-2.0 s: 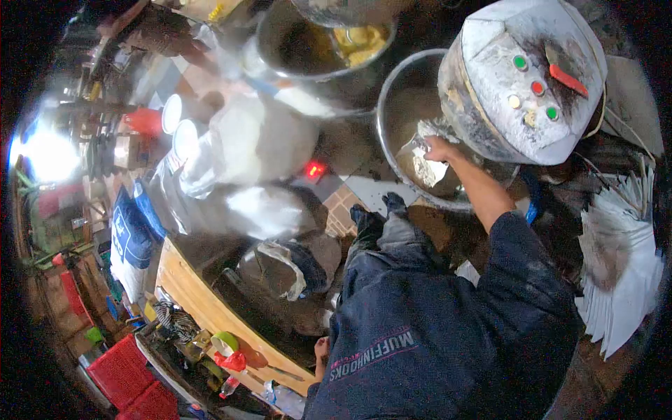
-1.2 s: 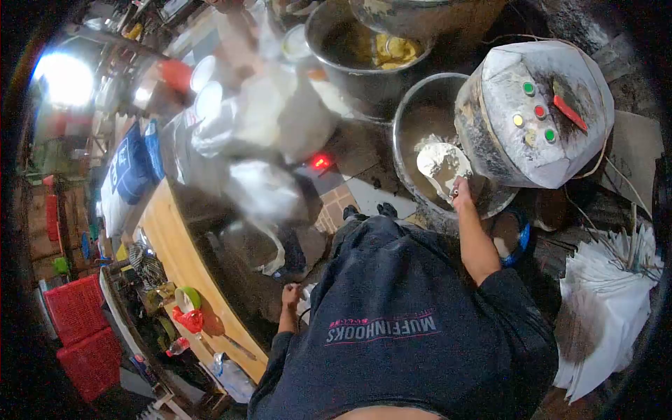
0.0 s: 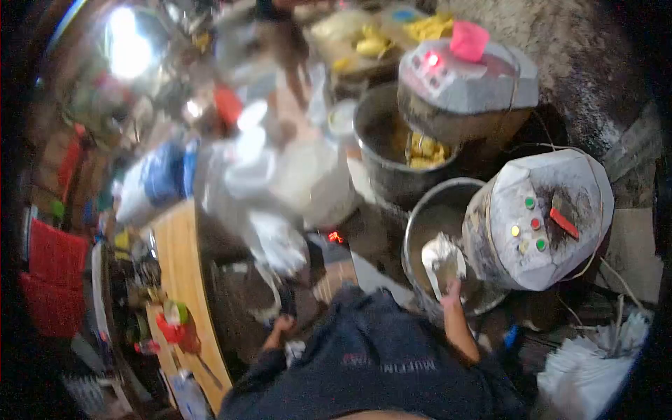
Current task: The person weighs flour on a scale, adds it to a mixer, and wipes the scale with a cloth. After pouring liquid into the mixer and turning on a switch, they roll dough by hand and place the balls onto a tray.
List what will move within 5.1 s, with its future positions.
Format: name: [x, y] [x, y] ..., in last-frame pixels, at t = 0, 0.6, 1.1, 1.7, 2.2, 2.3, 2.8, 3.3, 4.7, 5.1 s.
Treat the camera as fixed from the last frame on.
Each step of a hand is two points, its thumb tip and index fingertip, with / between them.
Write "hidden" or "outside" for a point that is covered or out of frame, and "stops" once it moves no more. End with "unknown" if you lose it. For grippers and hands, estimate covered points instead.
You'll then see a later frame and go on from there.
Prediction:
metal flour scoop: [444, 262] [391, 202] [318, 162] [316, 165] [314, 159] [315, 158] [317, 166] [316, 166] [311, 162] [317, 167]
left hand: [294, 314]/[291, 315] [283, 315]/[281, 317] [259, 302]/[256, 303] [271, 312]/[270, 314] [266, 297]/[264, 299] [265, 297]/[263, 298] [267, 302]/[263, 303] [268, 302]/[266, 302] [268, 300]/[267, 302] [264, 296]/[262, 297]
right hand: [450, 272]/[445, 268] [403, 211]/[406, 212] [329, 158]/[331, 158] [328, 160]/[331, 160] [326, 156]/[329, 157] [328, 155]/[331, 156] [329, 163]/[333, 165] [331, 162]/[334, 165] [323, 162]/[326, 161] [330, 167]/[334, 167]

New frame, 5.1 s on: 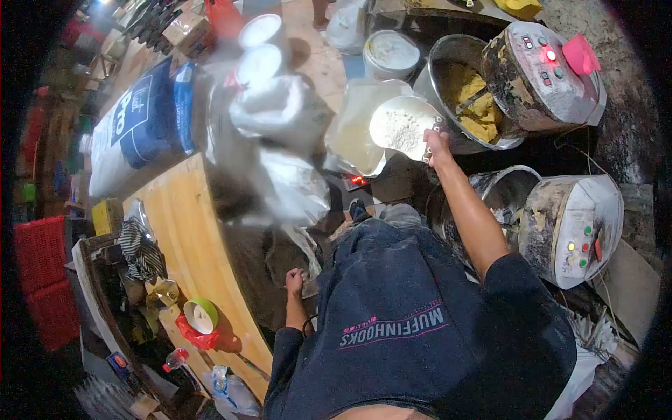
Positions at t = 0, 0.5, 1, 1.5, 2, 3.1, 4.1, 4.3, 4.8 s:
metal flour scoop: [404, 126] [398, 127] [398, 127] [400, 125] [401, 126] [513, 225] [481, 248] [392, 317] [341, 419]
left hand: [302, 266]/[299, 267] [303, 270]/[303, 274] [302, 271]/[298, 271] [305, 275]/[302, 274] [301, 270]/[295, 270] [343, 260]/[340, 259] [364, 363]/[362, 363] [384, 378]/[388, 380] [416, 378]/[420, 378]
right hand: [424, 132]/[429, 133] [420, 132]/[427, 133] [420, 129]/[425, 132] [422, 129]/[425, 130] [422, 131]/[429, 134] [511, 235]/[524, 226] [486, 251]/[493, 237] [399, 317]/[400, 304] [330, 418]/[322, 405]

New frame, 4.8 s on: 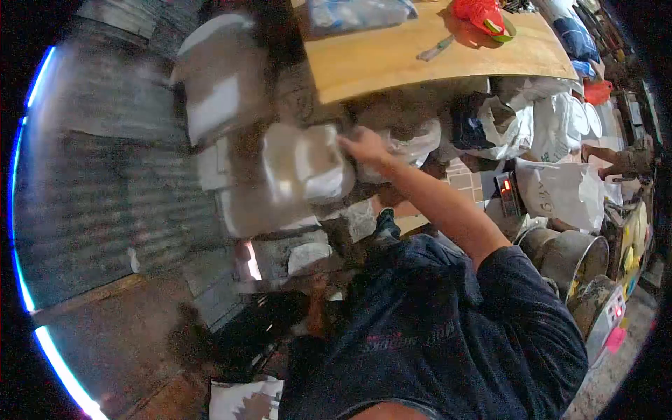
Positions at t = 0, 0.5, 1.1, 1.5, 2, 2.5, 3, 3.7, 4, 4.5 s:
open white flour sack: [561, 193] [561, 193] [566, 199] [564, 196] [580, 173] [589, 120] [556, 109] [535, 90] [544, 81] [545, 138]
Panda digital scale: [509, 191] [509, 191] [509, 191] [509, 191] [509, 191] [509, 191] [509, 191] [509, 191] [509, 191] [505, 168]
left hand: [326, 271]/[326, 276] [353, 220]/[348, 224] [590, 187]/[583, 162] [582, 166]/[577, 165] [591, 143]/[585, 148] [586, 89]/[585, 101] [546, 75]/[547, 78] [530, 69]/[524, 69] [544, 114]/[542, 109] [515, 148]/[509, 146]
right hand: [338, 138]/[358, 129] [505, 224]/[507, 230] [588, 228]/[589, 234] [590, 226]/[587, 226] [611, 206]/[608, 206] [620, 122]/[620, 127] [585, 113]/[583, 112] [533, 88]/[537, 78] [546, 94]/[548, 93] [530, 189]/[523, 188]

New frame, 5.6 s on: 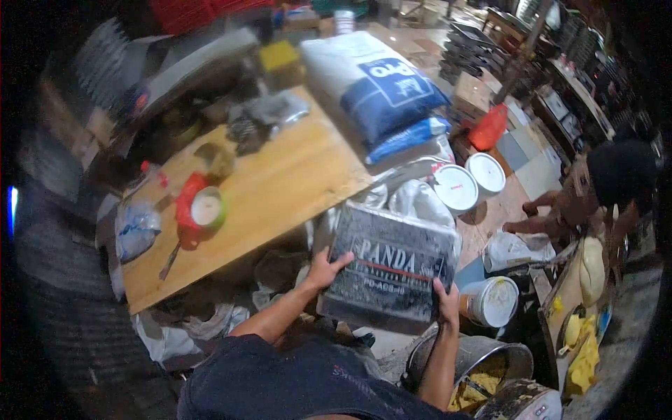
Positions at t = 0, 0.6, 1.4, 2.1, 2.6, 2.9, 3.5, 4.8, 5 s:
Panda digital scale: [388, 268] [358, 229] stops
black-and-white striped cloth: [247, 128] [247, 128] [270, 142] [235, 154] stops
silver foil pouch: [281, 108] [281, 108] [281, 108] [314, 138] [307, 118] [312, 139] stops
left hand: [352, 254]/[343, 246] [310, 235]/[302, 243] [246, 132]/[247, 110] [314, 157]/[306, 125] [313, 128]/[305, 122] [298, 142]/[302, 129] [206, 303]/[201, 297] [121, 230]/[106, 229] [119, 231]/[110, 232]
right hand: [437, 278]/[439, 270] [406, 191]/[398, 191] [499, 305]/[499, 305] [475, 370]/[473, 369] [467, 373]/[465, 374] [469, 353]/[467, 353] [474, 314]/[472, 309] [448, 372]/[447, 373] [448, 386]/[447, 387]

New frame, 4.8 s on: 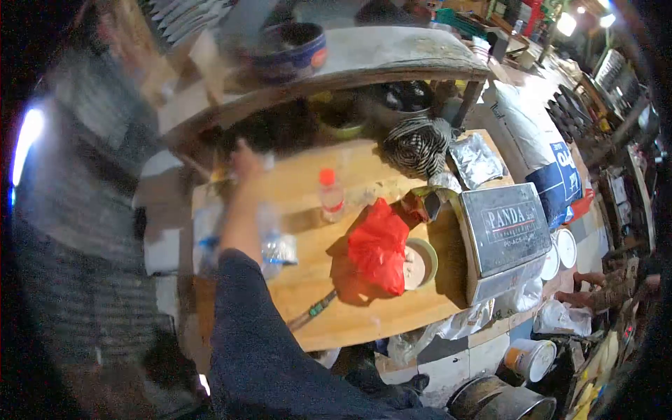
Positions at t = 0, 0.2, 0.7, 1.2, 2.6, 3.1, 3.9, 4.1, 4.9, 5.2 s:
green cloth: hidden hidden [256, 142] [442, 275] [534, 270] [535, 275] [530, 213] [558, 211] [557, 209] [539, 218]
left hand: [260, 152]/[240, 142] [261, 151]/[246, 147] [234, 121]/[241, 121] [439, 289]/[430, 246] [474, 294]/[457, 283] [473, 293]/[454, 284] [490, 250]/[470, 244] [483, 246]/[470, 241] [493, 247]/[478, 243] [491, 246]/[478, 239]
right hand: [492, 401]/[490, 403] [486, 415]/[484, 417] [467, 393]/[468, 392] [508, 328]/[505, 310] [537, 273]/[533, 263] [529, 276]/[537, 265] [519, 232]/[523, 219] [559, 208]/[563, 204] [548, 212]/[550, 205] [540, 216]/[542, 209]

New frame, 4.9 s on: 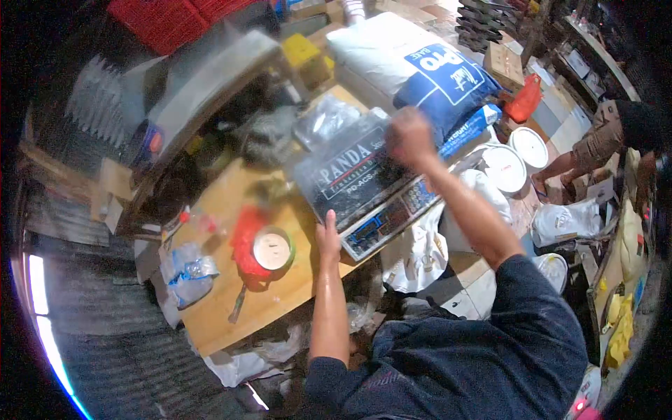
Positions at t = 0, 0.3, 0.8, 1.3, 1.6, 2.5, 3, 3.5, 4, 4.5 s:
green cloth: [404, 128] [395, 148] [315, 154] [282, 184] [403, 101] [346, 257] [381, 267] [435, 217] [445, 211] [234, 319]
left hand: [331, 208]/[329, 206] [328, 207]/[327, 202] [328, 207]/[326, 202] [330, 206]/[321, 203] [329, 203]/[324, 195] [318, 257]/[320, 246] [328, 264]/[329, 252] [368, 271]/[355, 251] [336, 307]/[332, 298] [245, 336]/[242, 334]
right hand: [391, 139]/[389, 129] [396, 145]/[393, 136] [321, 151]/[319, 144] [293, 179]/[288, 173] [391, 91]/[391, 87] [355, 260]/[345, 253] [383, 263]/[377, 257] [432, 214]/[433, 206] [441, 203]/[448, 195] [233, 309]/[227, 296]

